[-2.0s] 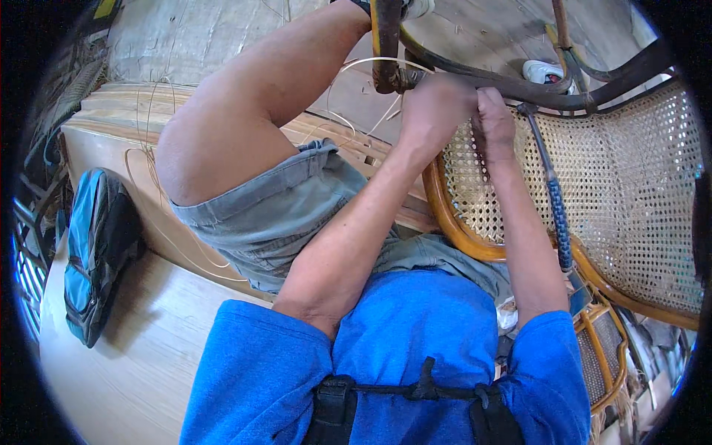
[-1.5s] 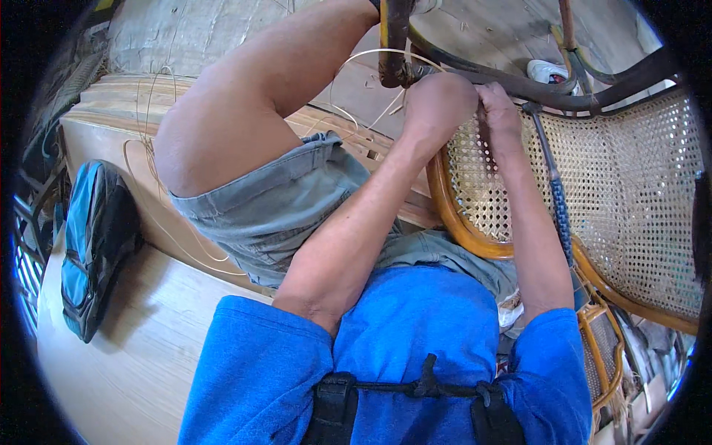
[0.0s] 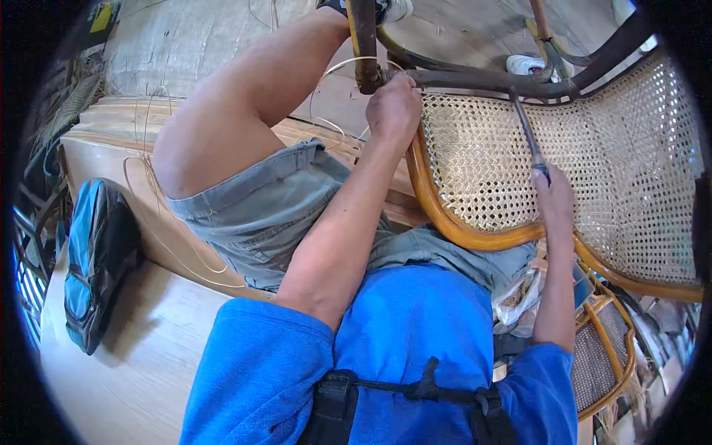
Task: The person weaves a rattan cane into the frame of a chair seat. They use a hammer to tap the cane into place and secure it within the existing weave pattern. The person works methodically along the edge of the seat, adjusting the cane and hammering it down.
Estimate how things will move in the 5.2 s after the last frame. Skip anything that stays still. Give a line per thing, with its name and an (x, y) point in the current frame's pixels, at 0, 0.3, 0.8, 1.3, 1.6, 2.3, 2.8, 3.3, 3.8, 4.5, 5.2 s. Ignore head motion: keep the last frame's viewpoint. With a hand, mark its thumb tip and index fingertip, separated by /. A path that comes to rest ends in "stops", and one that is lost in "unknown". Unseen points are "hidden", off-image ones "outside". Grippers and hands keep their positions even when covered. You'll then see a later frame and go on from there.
hammer with blue-wrapped handle: (537, 161) (511, 153) (516, 150) (508, 150) (504, 146) (500, 147) (518, 153) (497, 140) (485, 149) stops
right hand: (535, 174)/(541, 165) (508, 161)/(514, 162) (507, 158)/(518, 163) (500, 160)/(510, 163) (496, 158)/(509, 163) (496, 157)/(507, 164) (504, 174)/(512, 171) (483, 166)/(489, 165) (476, 174)/(487, 174) stops

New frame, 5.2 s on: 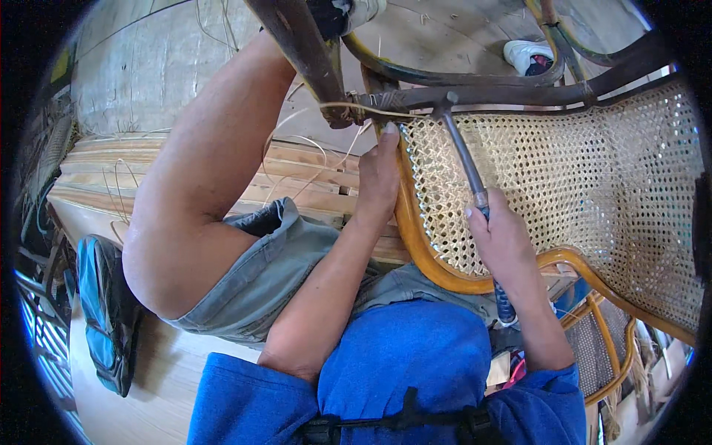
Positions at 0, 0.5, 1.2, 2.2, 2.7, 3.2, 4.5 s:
hammer with blue-wrapped handle: (481, 199) (481, 198) (497, 194) (501, 195) (499, 196) (537, 187) (540, 191)
left hand: (388, 126)/(406, 145) (392, 126)/(404, 137) (392, 124)/(406, 141) (389, 123)/(408, 143) (389, 124)/(406, 146) (379, 124)/(373, 130) (447, 162)/(450, 171)
right hand: (469, 209)/(485, 205) (469, 204)/(486, 201) (482, 202)/(494, 202) (488, 202)/(500, 202) (488, 201)/(499, 199) (541, 183)/(551, 165) (462, 151)/(460, 145)

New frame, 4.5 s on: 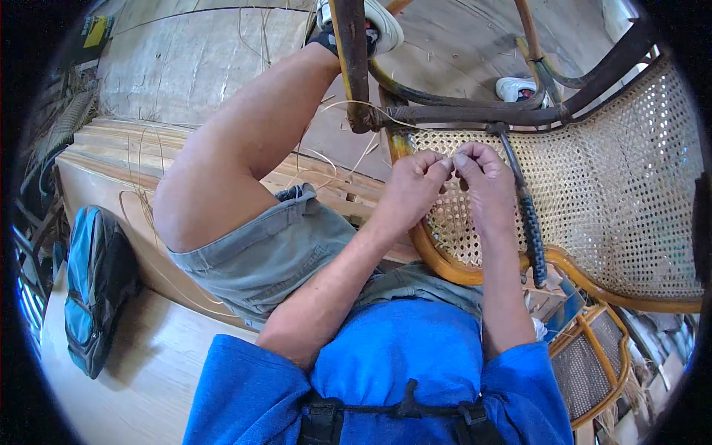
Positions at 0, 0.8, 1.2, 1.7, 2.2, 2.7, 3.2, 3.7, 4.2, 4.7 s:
long thin rattan cane strand: (350, 101) (360, 97) (357, 100) (356, 105) (356, 111) stops
left hand: (446, 165)/(448, 175) (415, 128)/(409, 124) (412, 115)/(409, 114) (417, 121)/(410, 121) stops
right hand: (458, 155)/(456, 151) (442, 127)/(442, 122) (438, 128)/(436, 123) stops

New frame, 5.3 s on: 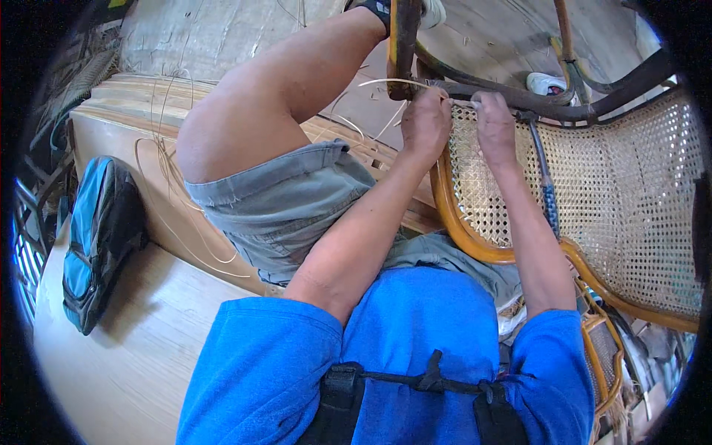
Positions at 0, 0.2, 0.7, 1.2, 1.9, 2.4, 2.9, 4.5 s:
long thin rattan cane strand: (392, 80) (391, 64) stops
thin metal hand tool: hidden hidden (535, 319) (474, 296) (599, 306) (545, 203) (557, 116) (487, 68)
left hand: (450, 101)/(444, 98) (457, 125)/(450, 110) (497, 189)/(509, 182) (438, 102)/(432, 94) (511, 183)/(507, 188) (531, 181)/(528, 184) (424, 108)/(425, 109) (453, 87)/(453, 91)
right hand: (480, 102)/(478, 98) (490, 126)/(485, 120) (529, 257)/(535, 245) (467, 306)/(468, 307) (586, 334)/(599, 327) (550, 204)/(543, 183) (613, 107)/(590, 94) (485, 39)/(486, 51)

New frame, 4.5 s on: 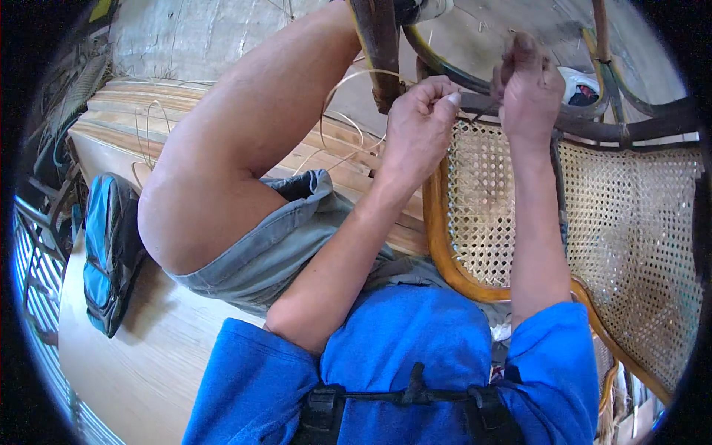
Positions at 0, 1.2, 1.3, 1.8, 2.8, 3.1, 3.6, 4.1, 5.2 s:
long thin rattan cane strand: (373, 71) (379, 66) (379, 66) (379, 66) (377, 74) (376, 92) (385, 135) (376, 139) (375, 101)
thin metal hand tool: (497, 92) (504, 198) (501, 197) (502, 153) (472, 118) (475, 122) (468, 122) (470, 121) (538, 154)
left hand: (456, 102)/(458, 103) (486, 183)/(488, 179) (487, 184)/(489, 178) (461, 160)/(461, 132) (438, 96)/(441, 104) (450, 115)/(451, 118) (471, 156)/(468, 155) (472, 158)/(464, 160) (440, 146)/(440, 118)
right hand: (500, 42)/(501, 53) (508, 199)/(507, 184) (501, 201)/(499, 187) (504, 148)/(505, 145) (483, 118)/(483, 106) (487, 119)/(486, 107) (484, 124)/(481, 117) (488, 122)/(481, 115) (595, 83)/(565, 80)

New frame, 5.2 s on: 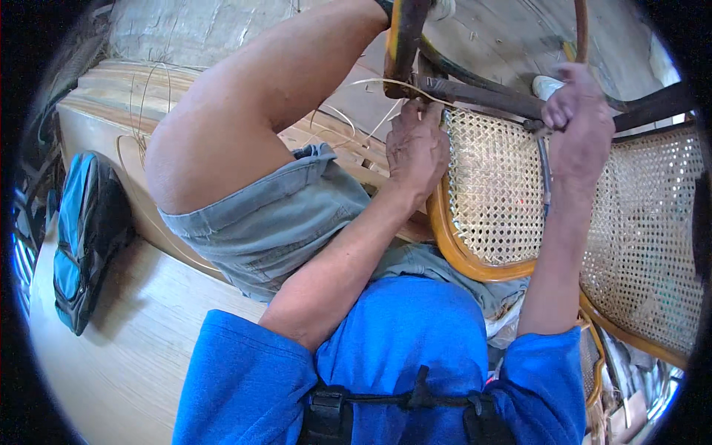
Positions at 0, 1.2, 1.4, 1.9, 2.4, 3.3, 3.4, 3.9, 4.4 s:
hammer with blue-wrapped handle: (547, 194) (547, 194) (547, 194) (547, 194) (547, 194) (547, 194) (547, 194) (547, 194) (526, 204)
thin metal hand tool: (540, 121) (498, 97) (497, 99) (496, 103) (518, 99) hidden hidden hidden hidden
left hand: (439, 133)/(439, 107) (436, 130)/(443, 108) (435, 130)/(440, 108) (438, 133)/(442, 110) (446, 136)/(442, 114) (443, 102)/(443, 104) (444, 104)/(444, 107) (437, 104)/(440, 109) (450, 105)/(438, 101)
right hand: (579, 73)/(555, 72) (552, 64)/(531, 62) (550, 68)/(530, 67) (547, 72)/(528, 71) (572, 74)/(555, 70) (518, 318)/(512, 323) (485, 320)/(481, 323) (566, 260)/(575, 252) (515, 220)/(513, 226)

